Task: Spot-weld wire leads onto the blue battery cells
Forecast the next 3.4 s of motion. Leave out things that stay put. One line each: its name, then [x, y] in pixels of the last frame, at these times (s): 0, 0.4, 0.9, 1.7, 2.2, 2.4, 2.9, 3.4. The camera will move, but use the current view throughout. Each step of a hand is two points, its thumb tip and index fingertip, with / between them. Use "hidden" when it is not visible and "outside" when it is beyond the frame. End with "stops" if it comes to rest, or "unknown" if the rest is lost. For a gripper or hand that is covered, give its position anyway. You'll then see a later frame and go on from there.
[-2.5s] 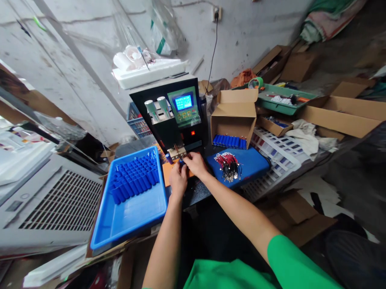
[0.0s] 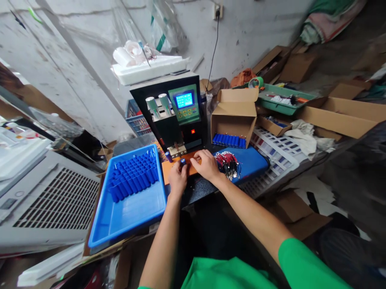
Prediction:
blue battery cell with wire lead: [183, 163] [190, 160] [209, 155] [241, 137] hidden hidden hidden hidden
left hand: [186, 163]/[186, 161] [189, 161]/[188, 156] [204, 159]/[206, 152] [202, 171]/[205, 167] [193, 177]/[195, 172] [192, 189]/[194, 183] [194, 219]/[197, 214] [190, 216]/[193, 212]
right hand: [193, 158]/[194, 158] [190, 160]/[191, 165] [209, 154]/[205, 156] [239, 141]/[238, 136] [234, 151]/[230, 148] [216, 171]/[213, 170] [191, 194]/[192, 184] [201, 199]/[198, 200]

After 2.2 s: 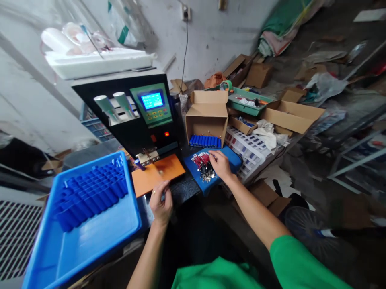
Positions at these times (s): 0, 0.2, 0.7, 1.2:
left hand: [168, 189]/[170, 183] [167, 203]/[169, 196] [172, 237]/[176, 230] [168, 235]/[171, 229]
right hand: [210, 155]/[206, 152] [193, 178]/[190, 177] [168, 208]/[168, 196] [178, 212]/[176, 213]

